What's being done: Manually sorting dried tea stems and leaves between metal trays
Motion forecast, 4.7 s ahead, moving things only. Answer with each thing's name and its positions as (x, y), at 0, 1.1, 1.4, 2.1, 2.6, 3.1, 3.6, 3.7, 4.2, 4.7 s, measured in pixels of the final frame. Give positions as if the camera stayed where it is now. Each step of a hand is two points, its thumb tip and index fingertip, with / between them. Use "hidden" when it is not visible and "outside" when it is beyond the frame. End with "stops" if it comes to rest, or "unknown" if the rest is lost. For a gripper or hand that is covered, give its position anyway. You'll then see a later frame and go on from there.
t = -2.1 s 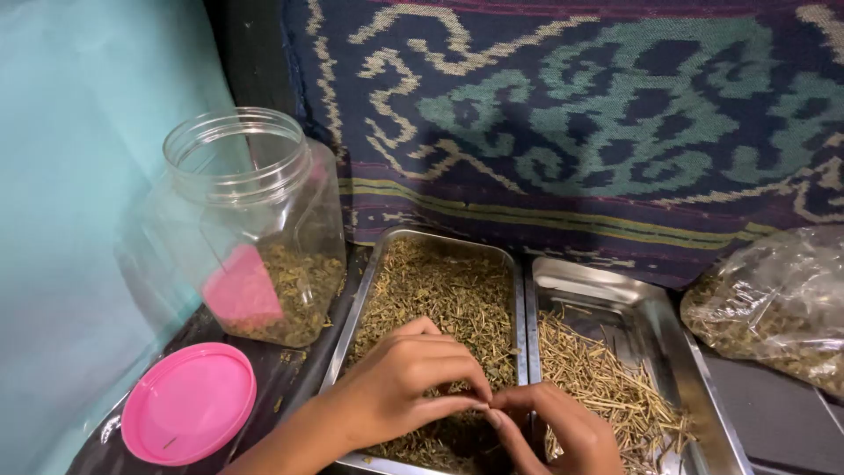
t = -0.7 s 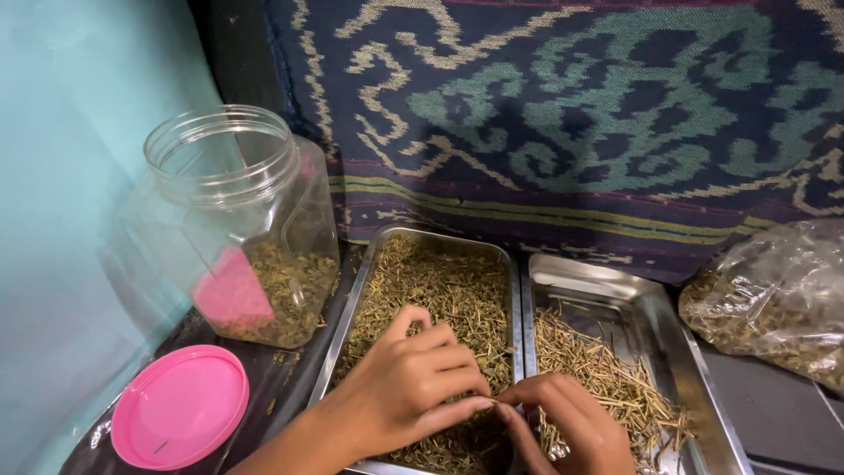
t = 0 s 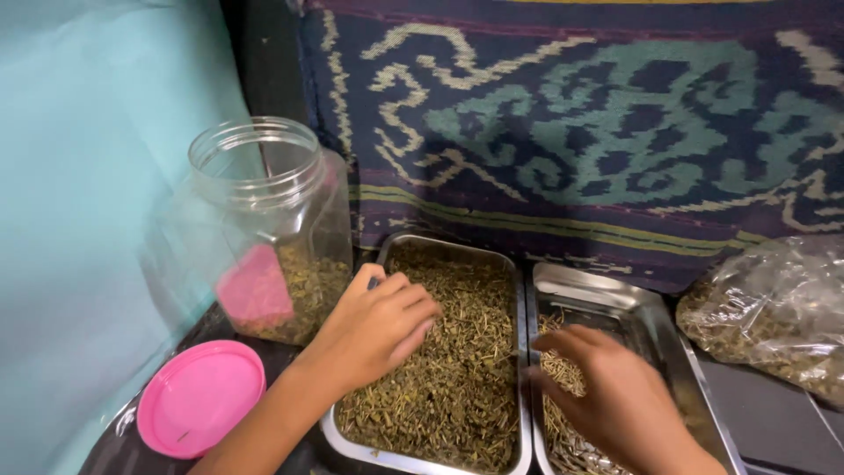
left hand: (430, 325)/(437, 314) (429, 327)/(437, 319) (437, 342)/(434, 339) (435, 341)/(432, 339) (467, 382)/(465, 352) (457, 348)/(454, 336) (458, 349)/(452, 339) (461, 350)/(454, 339) (460, 349)/(458, 338) (473, 375)/(474, 361)
right hand: (526, 377)/(531, 349) (471, 348)/(461, 340) (494, 355)/(482, 355) (484, 387)/(480, 389) (476, 363)/(484, 361) (477, 363)/(474, 364) (479, 357)/(474, 356) (474, 368)/(470, 359) (561, 355)/(572, 371) (483, 376)/(482, 371)

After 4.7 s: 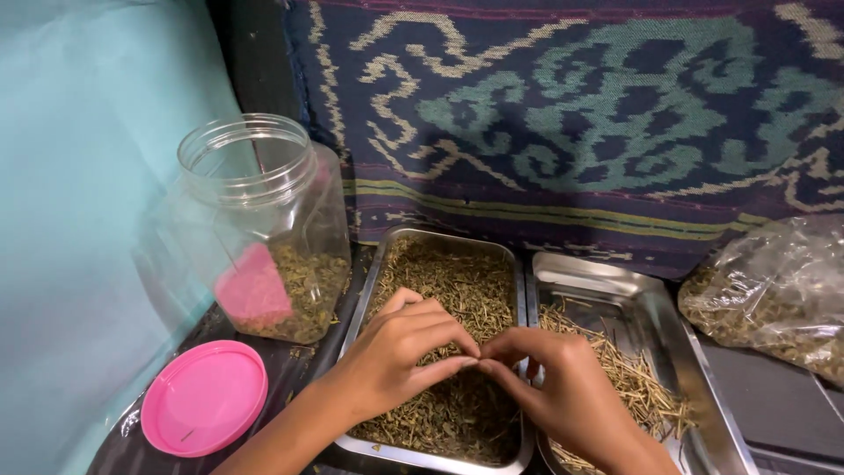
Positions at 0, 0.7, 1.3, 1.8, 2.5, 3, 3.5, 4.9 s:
left hand: (473, 368)/(474, 354) (448, 326)/(454, 314) (473, 370)/(479, 334) (451, 336)/(461, 323) (217, 157)/(234, 151) (411, 389)/(408, 374) (432, 374)/(439, 362) (444, 359)/(449, 337)
right hand: (483, 369)/(482, 364) (510, 354)/(512, 334) (490, 362)/(489, 356) (486, 378)/(484, 364) (484, 385)/(482, 377) (485, 388)/(480, 376) (483, 391)/(478, 378) (494, 369)/(489, 363)

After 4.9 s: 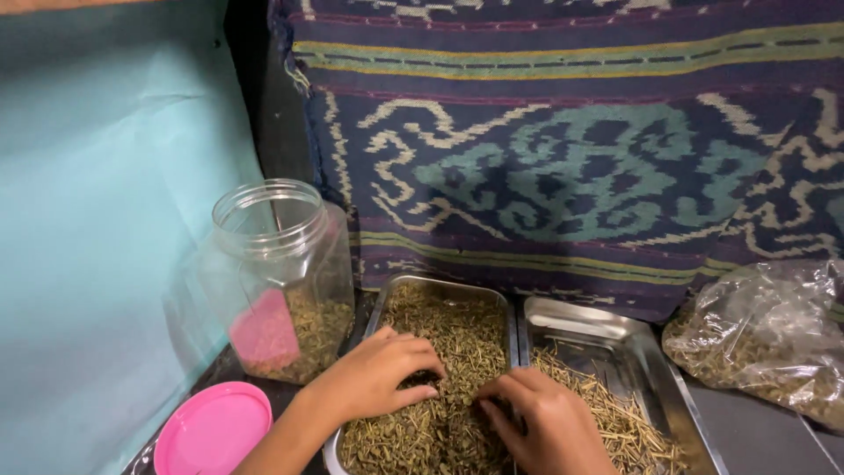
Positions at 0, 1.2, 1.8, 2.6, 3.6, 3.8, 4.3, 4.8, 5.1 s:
dried tea leaf piece: hidden hidden (469, 396) (252, 186) hidden hidden hidden hidden hidden
left hand: (437, 397)/(443, 376) (450, 405)/(440, 401) (466, 399)/(458, 395) (232, 191)/(231, 200) (426, 384)/(420, 381) (447, 388)/(445, 381) (464, 393)/(466, 378) (452, 442)/(446, 417) (450, 424)/(442, 411)
right hand: (484, 406)/(479, 400) (469, 411)/(464, 391) (471, 409)/(472, 392) (473, 418)/(468, 398) (474, 416)/(468, 401) (476, 413)/(473, 396) (492, 392)/(490, 382) (556, 364)/(552, 357) (534, 380)/(529, 369)

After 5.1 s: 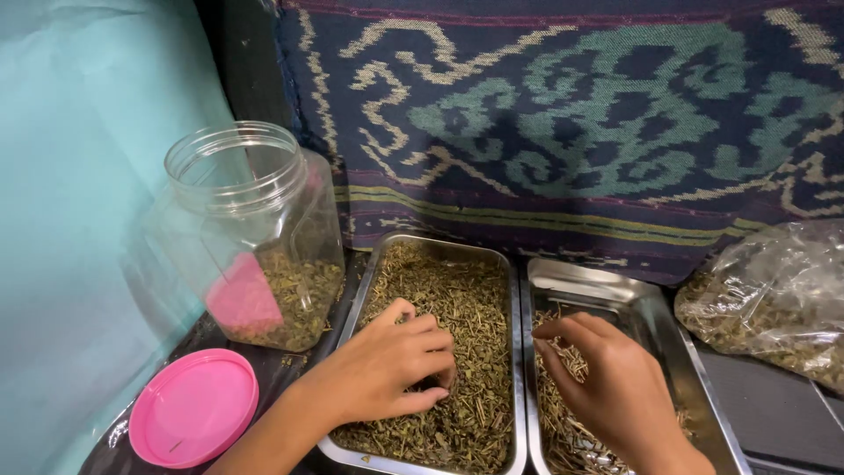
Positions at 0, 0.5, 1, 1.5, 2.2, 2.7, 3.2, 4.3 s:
left hand: (448, 397)/(439, 382) (467, 391)/(453, 377) (459, 362)/(459, 345) (464, 391)/(465, 376) (457, 373)/(451, 359) (479, 387)/(479, 367) (462, 355)/(456, 344) (482, 388)/(487, 375)
right hand: (541, 350)/(535, 338) (471, 392)/(476, 385) (502, 374)/(501, 372) (544, 370)/(541, 360) (484, 376)/(486, 371) (486, 374)/(481, 378) (504, 374)/(500, 363) (487, 379)/(487, 384)

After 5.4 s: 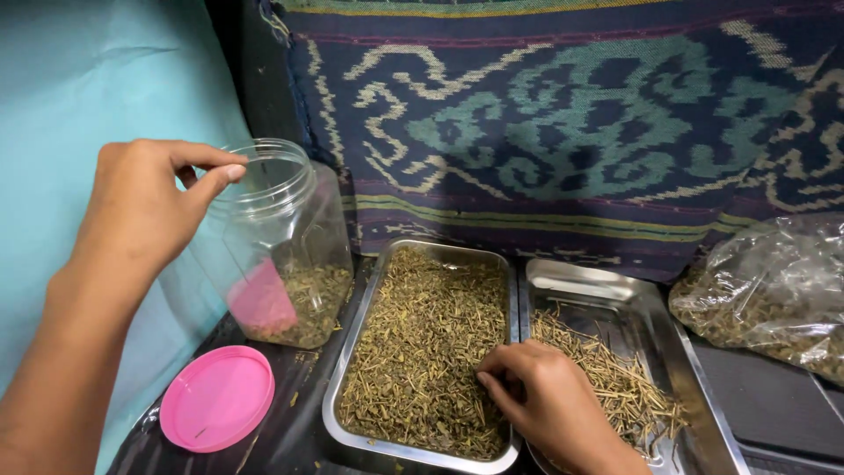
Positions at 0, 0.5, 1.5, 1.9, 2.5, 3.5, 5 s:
left hand: (236, 171)/(240, 165) (265, 212)/(266, 215) (462, 353)/(462, 347) (449, 361)/(444, 351) (452, 366)/(447, 360) (222, 148)/(222, 151) (469, 353)/(465, 354)
right hand: (481, 380)/(482, 377) (481, 380)/(480, 375) (481, 375)/(483, 370) (480, 366)/(478, 358) (478, 368)/(478, 360) (474, 380)/(472, 371) (477, 364)/(477, 359)

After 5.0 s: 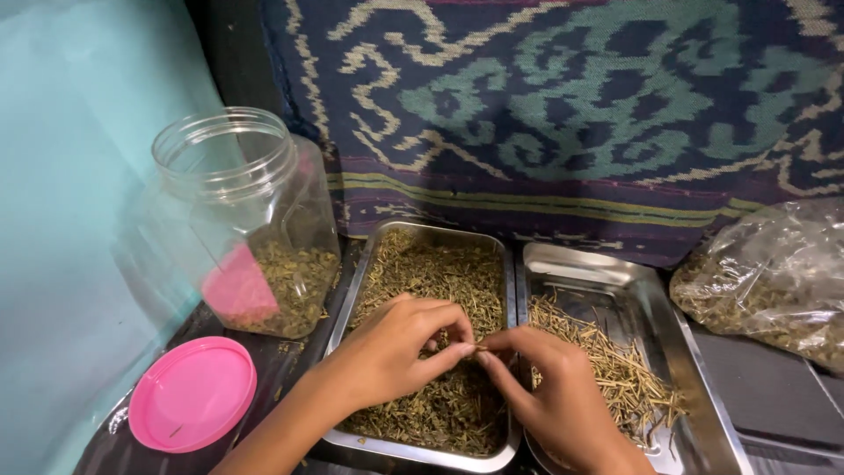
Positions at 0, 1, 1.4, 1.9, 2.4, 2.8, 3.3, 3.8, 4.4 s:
left hand: (471, 348)/(466, 349) (463, 354)/(442, 350) (460, 349)/(451, 338) (465, 356)/(456, 343) (471, 372)/(467, 360) (471, 365)/(464, 358) (471, 367)/(467, 358) (480, 370)/(474, 359) (446, 385)/(463, 373)
right hand: (479, 359)/(478, 353) (554, 359)/(544, 353) (480, 406)/(492, 395) (485, 395)/(482, 394) (484, 383)/(481, 375) (497, 375)/(491, 367) (496, 376)/(488, 365) (477, 378)/(477, 371) (544, 332)/(545, 310)

